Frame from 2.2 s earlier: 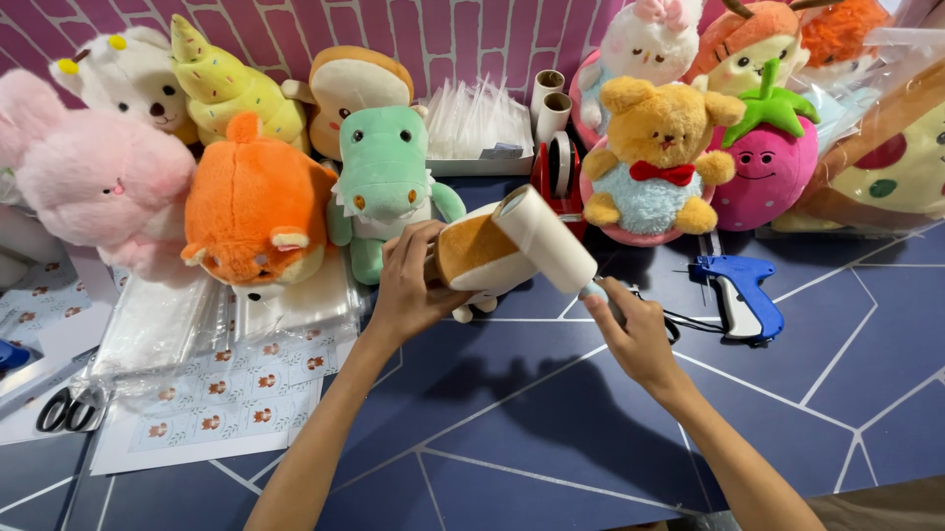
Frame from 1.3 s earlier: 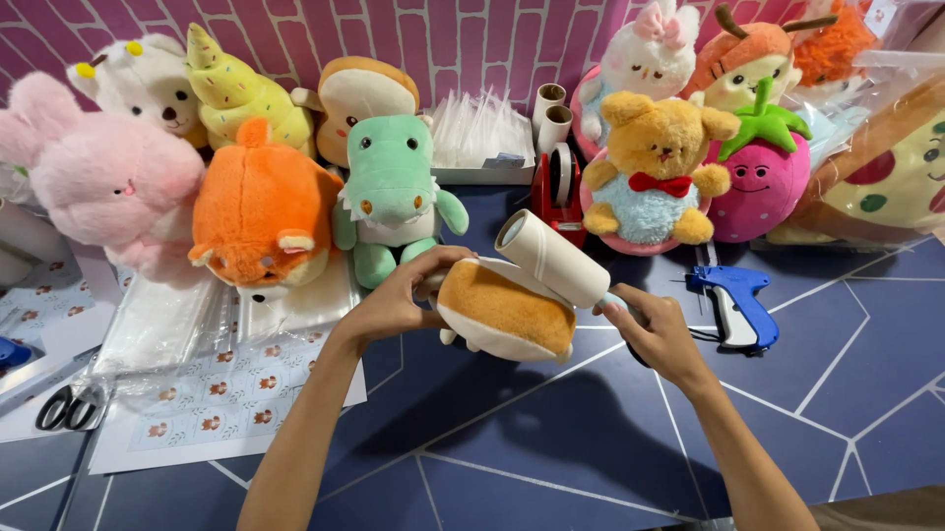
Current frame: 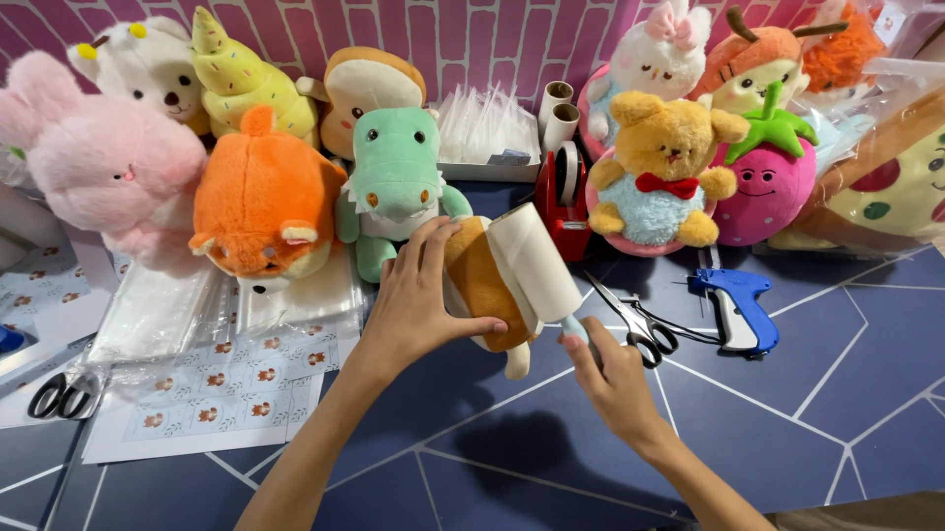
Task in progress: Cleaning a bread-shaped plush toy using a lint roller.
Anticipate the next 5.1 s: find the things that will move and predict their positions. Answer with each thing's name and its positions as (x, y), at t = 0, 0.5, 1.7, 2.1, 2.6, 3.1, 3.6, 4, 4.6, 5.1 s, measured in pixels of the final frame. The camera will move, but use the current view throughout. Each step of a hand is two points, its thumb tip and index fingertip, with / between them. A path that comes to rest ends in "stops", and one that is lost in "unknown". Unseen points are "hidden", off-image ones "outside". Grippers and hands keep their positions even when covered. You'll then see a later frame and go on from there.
bread-shaped plush toy: (487, 288) (479, 290) (500, 267) (489, 269) (497, 269) stops
lint roller with light blue handle: (540, 274) (540, 283) (509, 304) (540, 266) (565, 257) (557, 264) (562, 273) (562, 263) (555, 267) (566, 242)
left hand: (505, 328)/(456, 222) (488, 334)/(466, 218) (485, 328)/(441, 263) (484, 328)/(444, 267) (477, 330)/(459, 283) stops
right hand: (570, 339)/(568, 351) (562, 351)/(557, 370) (545, 348)/(555, 348) (568, 318)/(572, 326) (594, 307)/(592, 311) (588, 316)/(588, 315) (599, 318)/(602, 313) (599, 310)/(602, 301) (595, 309)/(598, 303) (601, 287)/(605, 285)

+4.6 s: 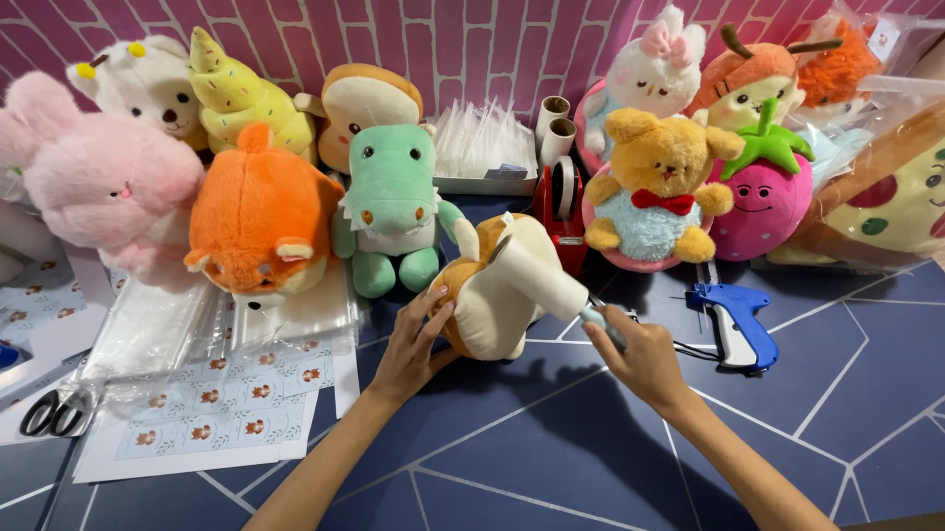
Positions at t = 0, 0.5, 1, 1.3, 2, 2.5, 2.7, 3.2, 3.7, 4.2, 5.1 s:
lint roller with light blue handle: (549, 285) (561, 260) (564, 252) (564, 248) (562, 255) (558, 266) (525, 309) (535, 295) (560, 271) (551, 281) (538, 289)
left hand: (467, 346)/(455, 304) (467, 346)/(453, 302) (467, 344)/(455, 301) (468, 345)/(455, 301) (472, 346)/(458, 302) (473, 345)/(456, 298) (472, 344)/(456, 297) (473, 345)/(459, 300) (474, 345)/(463, 302) (467, 335)/(440, 289) (462, 331)/(420, 281)
right hand: (589, 328)/(593, 321) (596, 305)/(600, 304) (596, 299)/(600, 304) (593, 297)/(597, 305) (590, 301)/(588, 305) (587, 318)/(593, 310) (568, 344)/(575, 332) (574, 338)/(581, 326) (592, 320)/(598, 315) (579, 327)/(580, 332) (564, 341)/(573, 338)

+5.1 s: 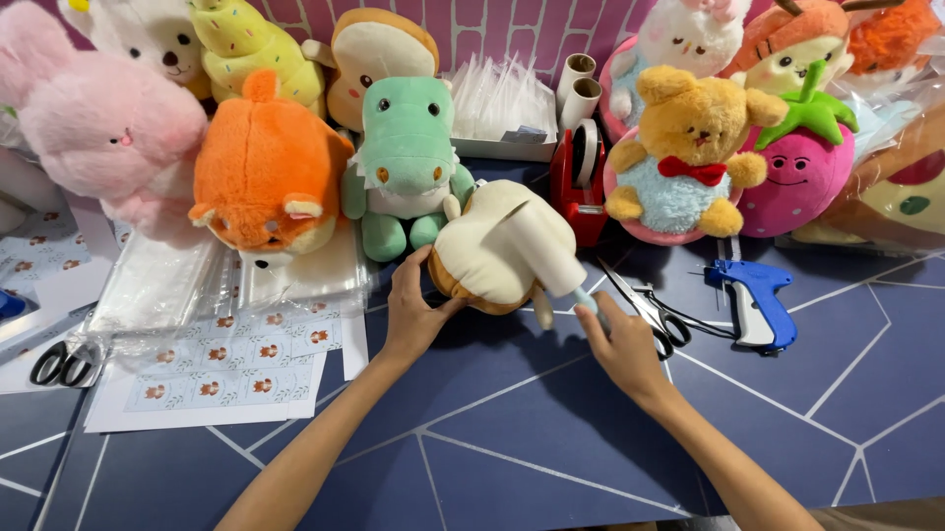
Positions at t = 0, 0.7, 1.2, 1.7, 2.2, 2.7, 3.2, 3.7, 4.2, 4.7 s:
bread-shaped plush toy: (498, 248) (500, 249) (501, 252) (503, 255) (507, 260) (512, 262) (509, 265) (511, 263) (511, 264) (503, 254)
lint roller with light blue handle: (552, 258) (581, 241) (576, 246) (585, 244) (588, 244) (594, 235) (598, 234) (594, 240) (594, 237) (575, 221)
left hand: (472, 299)/(430, 245) (479, 301)/(439, 236) (485, 315)/(451, 248) (493, 312)/(449, 257) (490, 321)/(456, 266) (487, 324)/(456, 275) (476, 324)/(442, 242) (475, 325)/(446, 245) (479, 325)/(448, 248) (475, 313)/(445, 249)
right hand: (577, 312)/(586, 309) (600, 298)/(606, 304) (598, 300)/(602, 305) (604, 297)/(609, 305) (609, 299)/(614, 303) (616, 290)/(614, 306) (620, 290)/(616, 302) (618, 294)/(616, 306) (622, 289)/(617, 300) (598, 274)/(598, 276)

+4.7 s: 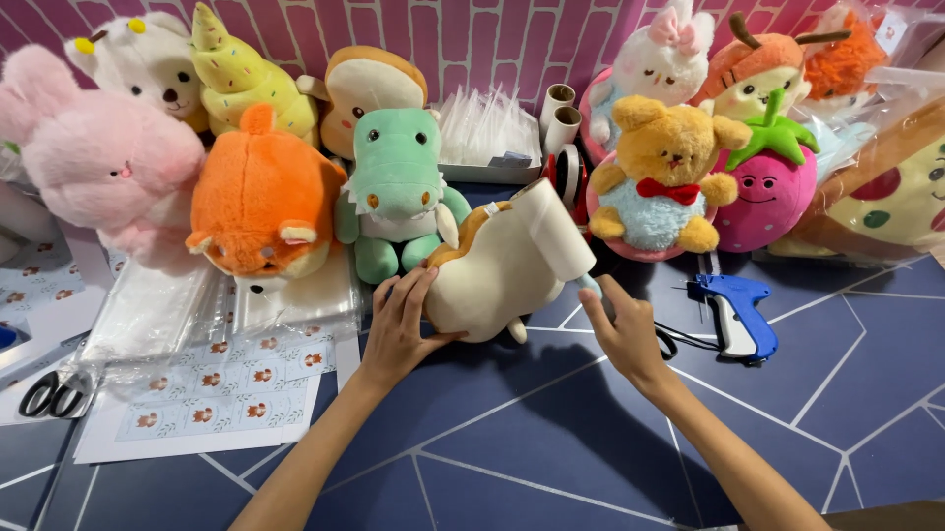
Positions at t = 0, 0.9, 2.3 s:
lint roller with light blue handle: (560, 240) (581, 241) (579, 239)
left hand: (466, 331)/(435, 270) (473, 314)/(482, 286) (442, 303)/(462, 307)
right hand: (584, 291)/(584, 293) (605, 297)/(605, 306) (601, 293)/(609, 322)

